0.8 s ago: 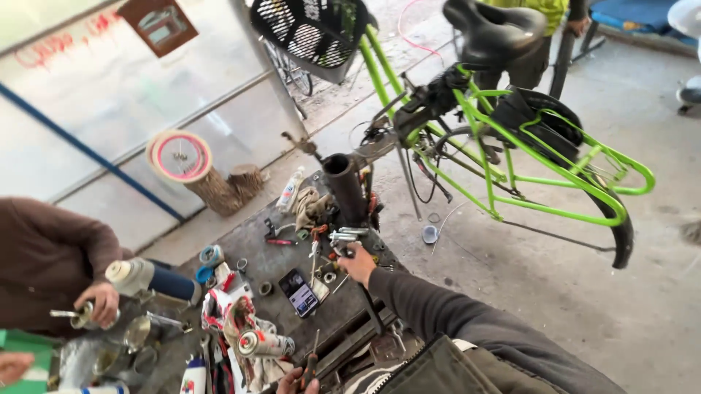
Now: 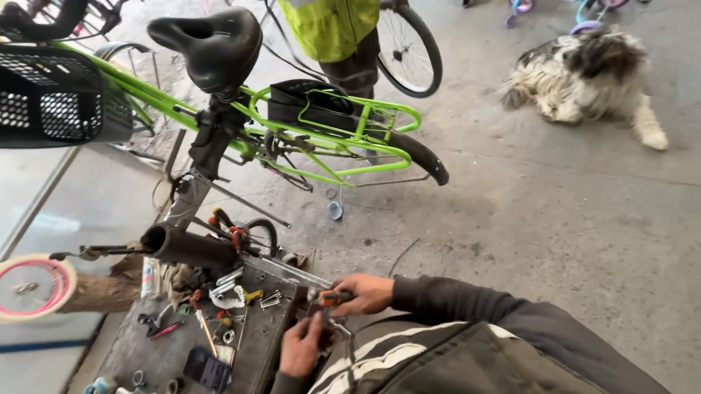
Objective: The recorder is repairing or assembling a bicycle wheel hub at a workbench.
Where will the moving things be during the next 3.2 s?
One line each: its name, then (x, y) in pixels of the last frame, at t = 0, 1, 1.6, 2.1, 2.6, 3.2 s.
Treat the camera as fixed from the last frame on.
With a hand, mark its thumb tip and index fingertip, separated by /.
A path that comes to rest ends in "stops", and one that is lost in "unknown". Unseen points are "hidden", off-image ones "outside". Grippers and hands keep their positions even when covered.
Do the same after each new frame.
orange and black screwdriver: (333, 297) (504, 216) (531, 212) (538, 225) (550, 209) outside
metal pliers: (314, 310) (385, 311) (417, 349) (442, 368) (471, 390) (487, 243)
left hand: (318, 316)/(325, 321) (400, 311)/(388, 314) (432, 350)/(422, 358) (476, 377)/(458, 383) (503, 385)/outside (503, 245)/(488, 257)
right hand: (337, 319)/(337, 309) (497, 229)/(490, 222) (524, 224)/(523, 220) (533, 239)/(531, 234) (556, 226)/(544, 214) outside

